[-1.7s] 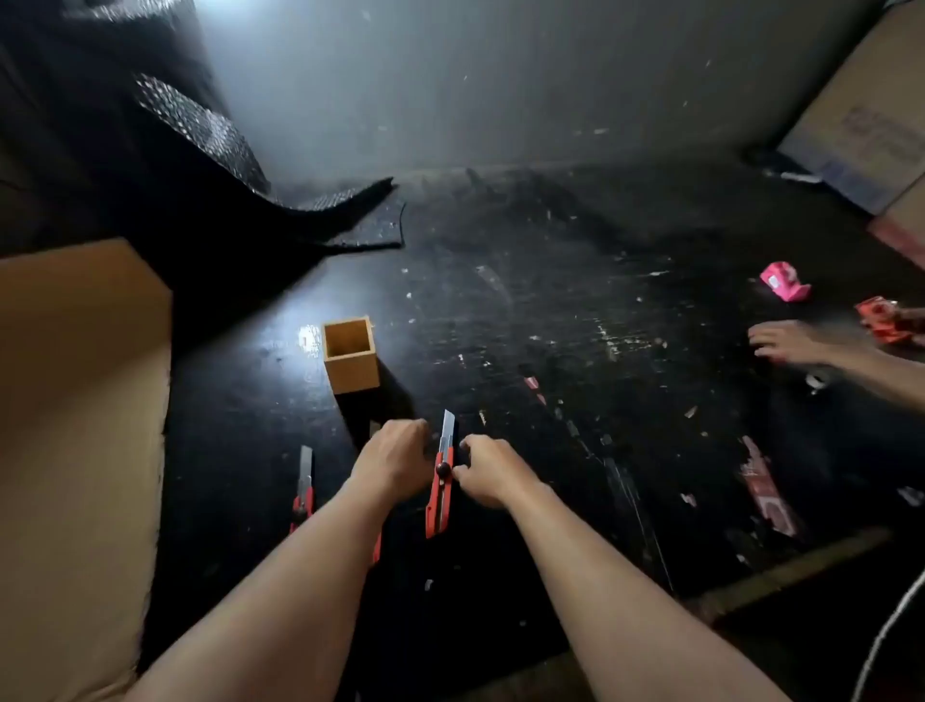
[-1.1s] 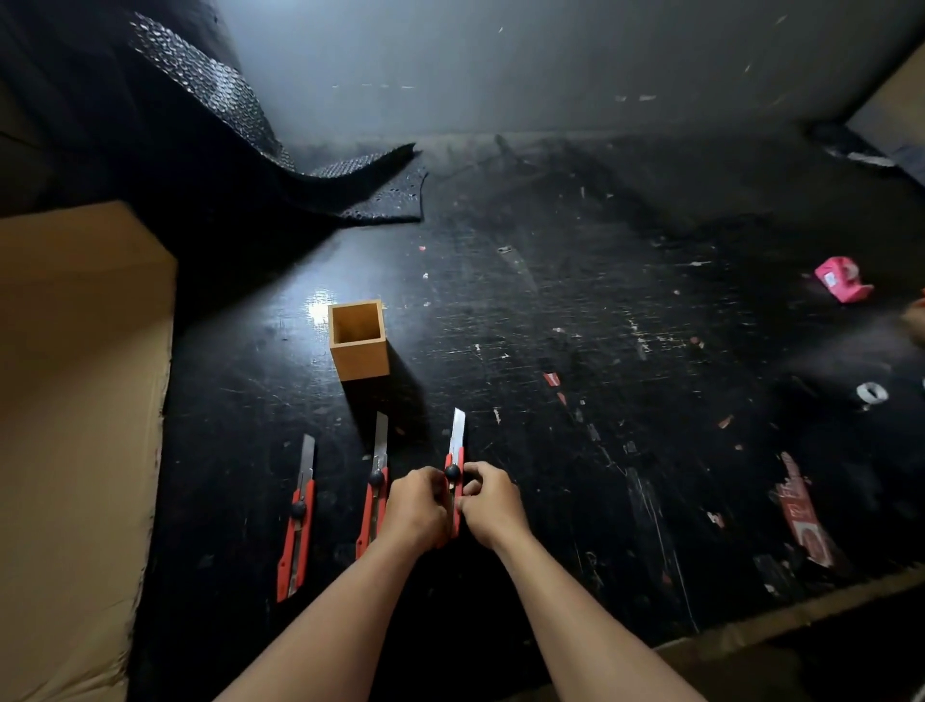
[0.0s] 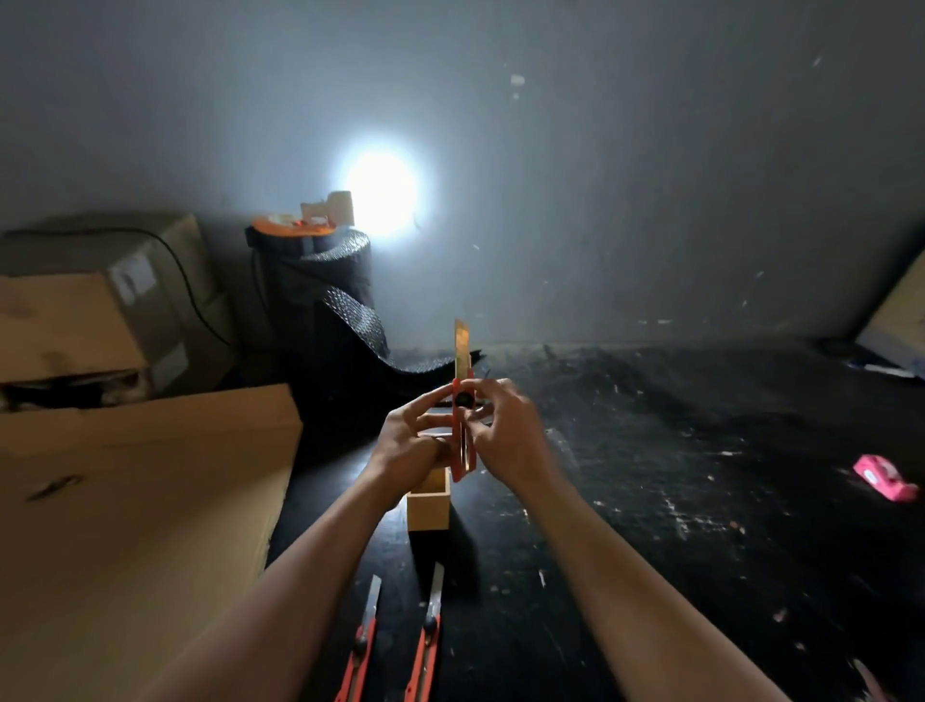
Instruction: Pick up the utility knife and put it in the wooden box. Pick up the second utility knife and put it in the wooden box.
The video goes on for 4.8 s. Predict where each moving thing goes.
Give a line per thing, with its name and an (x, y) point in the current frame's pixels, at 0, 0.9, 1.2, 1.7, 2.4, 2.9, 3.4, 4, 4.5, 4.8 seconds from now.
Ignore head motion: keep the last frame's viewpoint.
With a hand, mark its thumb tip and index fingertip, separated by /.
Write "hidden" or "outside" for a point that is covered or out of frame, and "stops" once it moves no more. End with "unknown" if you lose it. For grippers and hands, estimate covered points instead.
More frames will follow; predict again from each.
red utility knife: (462, 412) (456, 369) (458, 362) (457, 356) (458, 366) (450, 413) (435, 443) (430, 467) (437, 467) (437, 467)
left hand: (448, 452)/(461, 393) (446, 399)/(453, 343) (437, 397)/(455, 338) (435, 390)/(455, 327) (441, 402)/(452, 342) (426, 437)/(430, 407) (443, 489)/(410, 462) (444, 485)/(424, 461) (426, 492)/(396, 464) (407, 547)/(413, 533)
right hand: (464, 411)/(459, 384) (459, 407)/(453, 385) (454, 408)/(459, 383) (461, 395)/(455, 376) (463, 384)/(471, 361) (458, 402)/(455, 358) (445, 435)/(438, 403) (435, 457)/(431, 439) (451, 454)/(453, 437) (456, 540)/(457, 531)

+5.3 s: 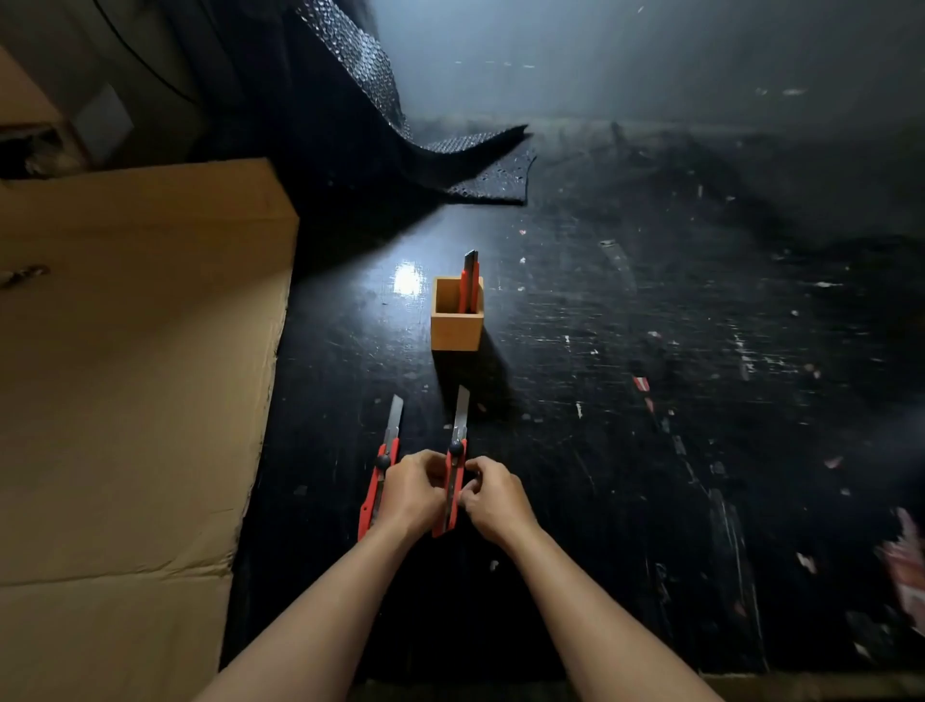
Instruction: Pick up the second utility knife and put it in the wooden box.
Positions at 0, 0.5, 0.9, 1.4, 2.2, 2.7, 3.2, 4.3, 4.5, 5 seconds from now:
red utility knife: (454, 466) (468, 459) (493, 342) (533, 229) (523, 169) (523, 143) (524, 143) (488, 240) (480, 235) (456, 274)
left hand: (456, 496)/(459, 471) (458, 484)/(473, 458) (484, 377)/(493, 334) (517, 257)/(531, 192) (508, 188)/(516, 122) (500, 166)/(516, 85) (503, 166)/(516, 90) (472, 261)/(474, 216) (447, 278)/(439, 252) (466, 319)/(426, 270)
right hand: (468, 492)/(465, 468) (473, 496)/(471, 460) (508, 371)/(510, 332) (540, 203)/(532, 172) (517, 246)/(508, 201) (523, 219)/(524, 183) (519, 216)/(530, 177) (501, 221)/(497, 133) (498, 220)/(495, 140) (459, 262)/(453, 217)

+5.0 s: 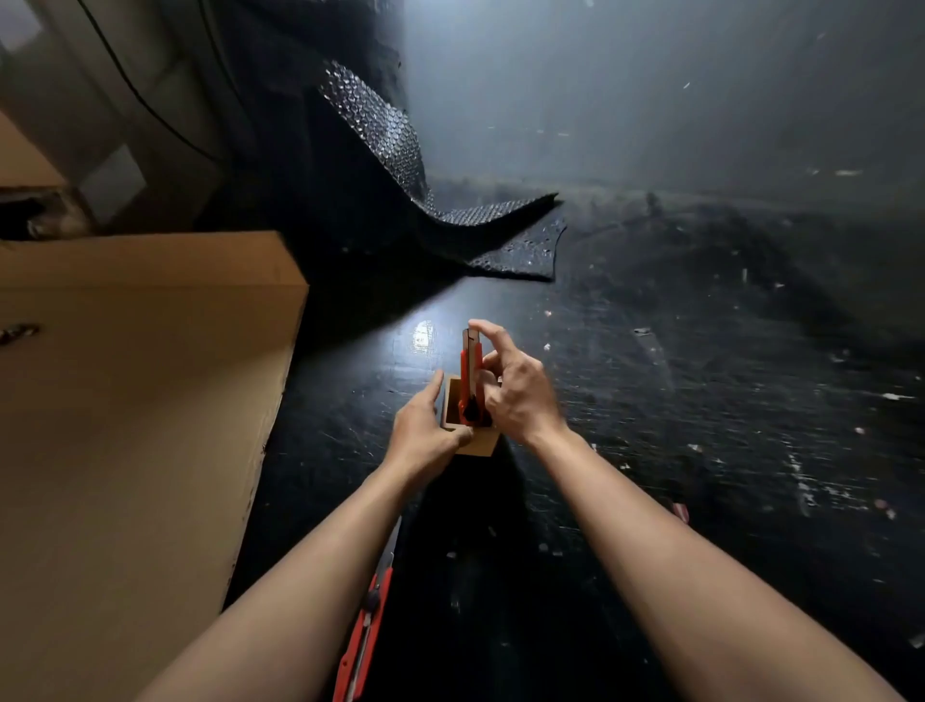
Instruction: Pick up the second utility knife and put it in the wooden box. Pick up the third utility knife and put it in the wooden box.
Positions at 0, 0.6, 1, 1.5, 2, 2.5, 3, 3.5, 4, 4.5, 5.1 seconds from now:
red utility knife: (370, 611) (370, 611) (370, 611) (358, 640) (361, 653) (443, 566) (587, 534) (622, 502) (662, 501) (672, 516) (639, 490)
left hand: (480, 436)/(439, 369) (481, 429)/(460, 376) (420, 489)/(407, 442) (360, 645)/(362, 609) (351, 673)/(377, 623) (438, 571)/(453, 511) (527, 489)/(552, 383) (533, 445)/(555, 327) (531, 403)/(577, 281) (537, 399)/(579, 267) (526, 401)/(557, 270)
right hand: (476, 371)/(472, 321) (481, 385)/(472, 344) (473, 440)/(467, 429) (379, 652)/(382, 608) (357, 671)/(368, 625) (465, 551)/(467, 508) (573, 430)/(583, 359) (586, 429)/(567, 384) (565, 493)/(576, 427) (579, 476)/(573, 465) (570, 467)/(551, 449)

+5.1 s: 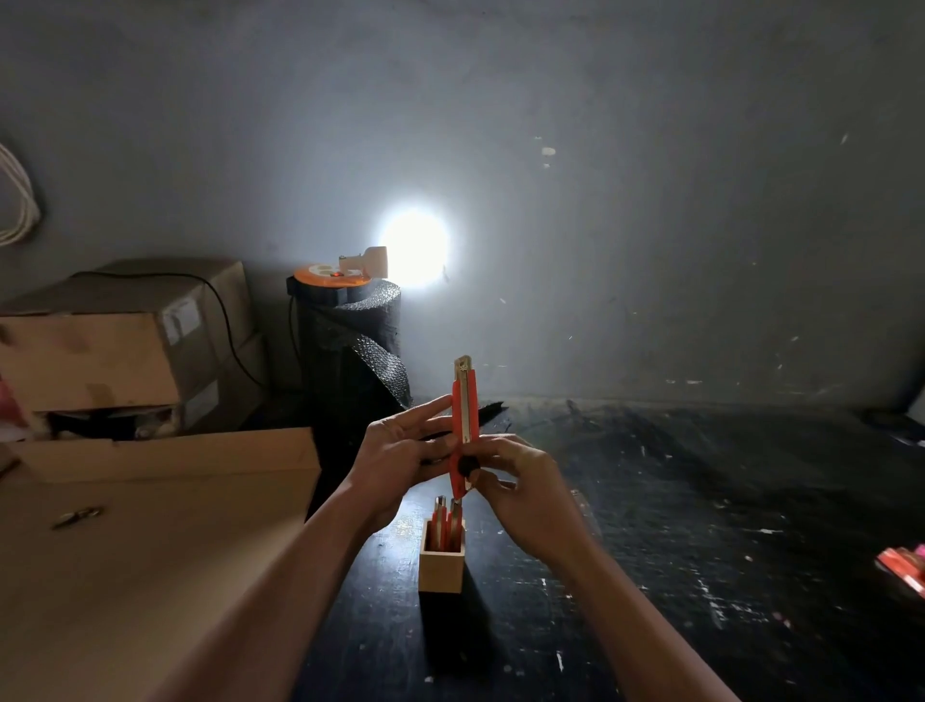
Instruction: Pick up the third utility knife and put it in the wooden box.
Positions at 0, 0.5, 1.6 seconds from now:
red utility knife: (464, 427) (456, 479) (444, 515)
left hand: (452, 445)/(459, 400) (445, 495)/(452, 462) (439, 560)/(428, 526)
right hand: (469, 469)/(457, 450) (461, 458)/(467, 412) (452, 511)/(446, 481)

